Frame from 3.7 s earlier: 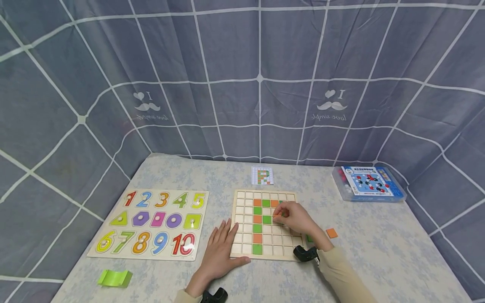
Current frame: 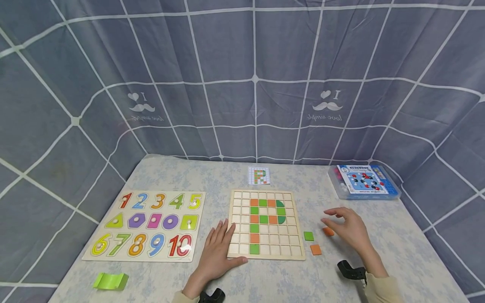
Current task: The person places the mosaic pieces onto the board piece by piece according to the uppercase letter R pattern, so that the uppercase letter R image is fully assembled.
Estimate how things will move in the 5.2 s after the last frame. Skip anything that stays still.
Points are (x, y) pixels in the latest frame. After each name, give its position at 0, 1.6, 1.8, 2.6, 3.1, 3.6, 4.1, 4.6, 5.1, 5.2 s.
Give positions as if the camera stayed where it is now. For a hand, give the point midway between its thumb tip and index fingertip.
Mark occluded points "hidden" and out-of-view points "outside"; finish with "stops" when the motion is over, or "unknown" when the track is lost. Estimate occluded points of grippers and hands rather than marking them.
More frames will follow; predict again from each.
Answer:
orange square mosaic tile: (328, 231) (328, 231) (328, 231) (327, 231) (316, 226) (293, 219) (271, 223) (264, 226) stops
right hand: (322, 217) (323, 233) (324, 235) (324, 233) (314, 226) (289, 219) (269, 223) (262, 226) stops

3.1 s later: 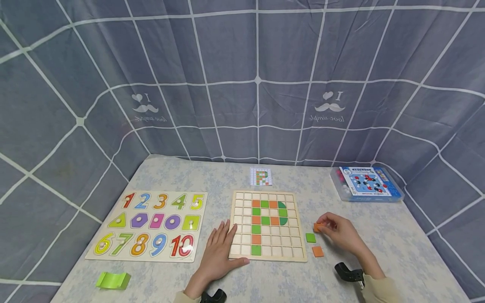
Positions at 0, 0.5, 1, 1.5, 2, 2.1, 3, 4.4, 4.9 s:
orange square mosaic tile: (318, 227) (295, 220) (273, 224) (266, 227) stops
right hand: (316, 227) (291, 220) (270, 224) (264, 227) (264, 229) (264, 228) (263, 230) (301, 222) (305, 226)

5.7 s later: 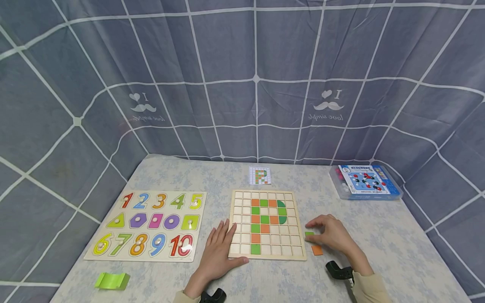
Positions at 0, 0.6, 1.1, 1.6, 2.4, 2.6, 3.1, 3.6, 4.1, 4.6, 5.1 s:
green square mosaic tile: (309, 235) (310, 235) (310, 235) (310, 238) (291, 232) (285, 232) (277, 238) stops
right hand: (303, 234) (305, 237) (306, 237) (306, 236) (286, 229) (279, 230) (270, 235) (271, 239) stops

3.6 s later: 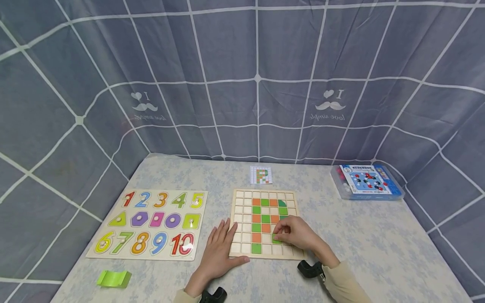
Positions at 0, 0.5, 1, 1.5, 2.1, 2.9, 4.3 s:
right hand: (271, 238) (272, 239) (272, 240) (273, 239) (290, 232) (305, 233) (311, 247)

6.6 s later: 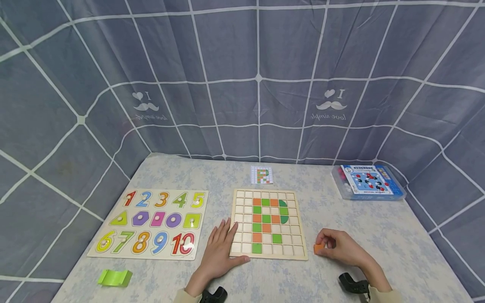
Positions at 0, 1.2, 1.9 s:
orange square mosaic tile: (318, 248) (289, 245) (288, 249)
right hand: (314, 250) (286, 245) (285, 249)

